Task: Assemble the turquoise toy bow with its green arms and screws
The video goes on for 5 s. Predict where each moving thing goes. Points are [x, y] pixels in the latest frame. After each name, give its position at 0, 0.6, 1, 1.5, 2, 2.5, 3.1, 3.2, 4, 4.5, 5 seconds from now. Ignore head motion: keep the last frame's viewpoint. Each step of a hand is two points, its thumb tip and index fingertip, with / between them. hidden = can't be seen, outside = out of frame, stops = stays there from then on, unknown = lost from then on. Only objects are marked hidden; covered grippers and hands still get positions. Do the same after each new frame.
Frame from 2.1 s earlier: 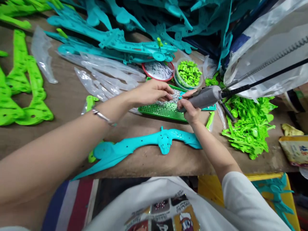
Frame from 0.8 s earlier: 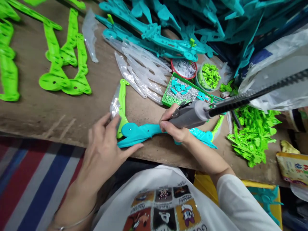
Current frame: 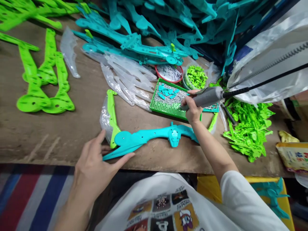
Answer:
grey electric screwdriver: [206, 98] [217, 104] [176, 121] [171, 113] [192, 102] [198, 98] stops
turquoise toy bow with green arms: [172, 133] [171, 134] [155, 136] [161, 135] [173, 134] [177, 141] [177, 142] [177, 142] [165, 128] [153, 133] [155, 139]
left hand: [133, 153]/[105, 130] [126, 156]/[104, 140] [122, 158]/[108, 147] [122, 158]/[109, 148] [119, 160]/[114, 156] [121, 175]/[111, 175] [84, 203]/[107, 137] [80, 185]/[111, 140] unknown
right hand: [187, 96]/[189, 94] [183, 105]/[187, 99] [138, 133]/[141, 125] [135, 132]/[139, 124] [172, 114]/[179, 101] [136, 174]/[136, 168] [129, 167]/[133, 158] [129, 168]/[131, 158] [205, 147]/[207, 144] [200, 167]/[201, 164] [220, 131]/[215, 133]

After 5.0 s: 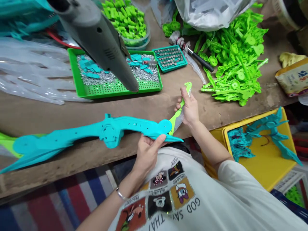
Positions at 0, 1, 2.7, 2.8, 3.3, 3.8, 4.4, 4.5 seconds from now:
turquoise toy bow with green arms: [111, 130] [133, 125] [134, 125] [134, 125] [136, 123] [131, 125] stops
left hand: [165, 135]/[159, 129] [144, 147]/[143, 137] [145, 122]/[136, 108] [145, 122]/[136, 106] [144, 123]/[137, 106] [149, 127]/[154, 122] [145, 137]/[131, 113] [141, 139]/[123, 114]
right hand: [183, 88]/[183, 93] [192, 99]/[199, 91] [107, 10]/[96, 16] [131, 24]/[125, 36] [161, 118]/[158, 117] [157, 118]/[157, 117] [156, 119]/[155, 119] [155, 118]/[154, 119]

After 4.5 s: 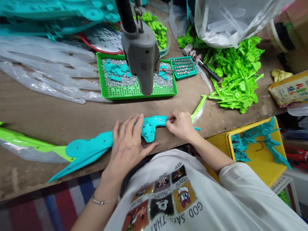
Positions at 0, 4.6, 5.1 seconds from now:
turquoise toy bow with green arms: [148, 128] hidden [146, 167]
hammer with cloth-wrapped head: [202, 64] [225, 150] [222, 126]
right hand: [169, 121]/[167, 122] [226, 157]/[223, 146] [224, 135]/[224, 124]

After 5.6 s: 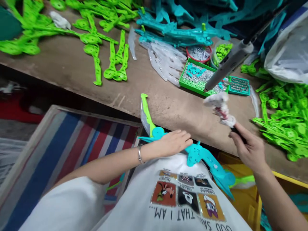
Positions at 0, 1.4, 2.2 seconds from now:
turquoise toy bow with green arms: [194, 153] [188, 138] [193, 109]
hammer with cloth-wrapped head: [227, 119] [256, 101] [264, 93]
left hand: [187, 144]/[187, 143] [172, 126]/[181, 128] [178, 108]/[177, 103]
right hand: [227, 135]/[227, 121] [260, 114]/[260, 108] [229, 119]/[226, 107]

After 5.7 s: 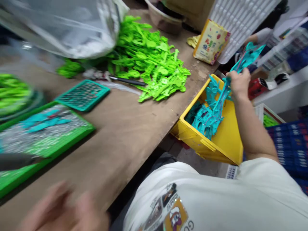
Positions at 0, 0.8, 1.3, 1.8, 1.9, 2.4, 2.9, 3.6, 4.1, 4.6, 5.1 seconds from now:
turquoise bow half shell with wires and LEDs: [231, 78] [82, 169] [83, 169] [80, 174] [81, 173] [90, 167] [91, 167] [90, 167] [91, 166] [91, 166] [81, 170]
right hand: [230, 70]/[232, 70] [94, 147]/[95, 144] [102, 91]/[99, 91] [107, 91]/[100, 89] [107, 91]/[101, 90] [99, 90]/[97, 92] [102, 91]/[101, 92] [102, 90]/[98, 92] [102, 90]/[100, 91] [100, 96]/[97, 97] [97, 133]/[91, 136]

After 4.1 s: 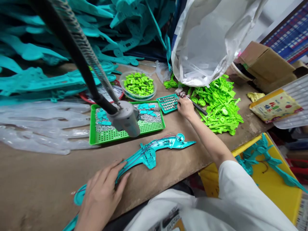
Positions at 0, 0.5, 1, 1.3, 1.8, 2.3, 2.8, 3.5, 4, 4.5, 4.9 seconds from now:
left hand: [127, 174]/[127, 164] [127, 174]/[127, 164] [126, 179]/[126, 170] [127, 183]/[128, 174] [127, 186]/[128, 176] [127, 186]/[127, 177] [127, 185]/[127, 177] [125, 186]/[128, 176] [124, 183]/[127, 174] [116, 178]/[118, 169] [140, 174]/[143, 158]
right hand: [179, 104]/[177, 103] [176, 107]/[173, 106] [171, 136]/[167, 135] [171, 144]/[166, 144] [173, 142]/[167, 138] [176, 107]/[173, 108] [170, 141]/[167, 140] [170, 144]/[166, 143] [164, 153]/[163, 145] [179, 144]/[181, 142] [180, 144]/[180, 144]

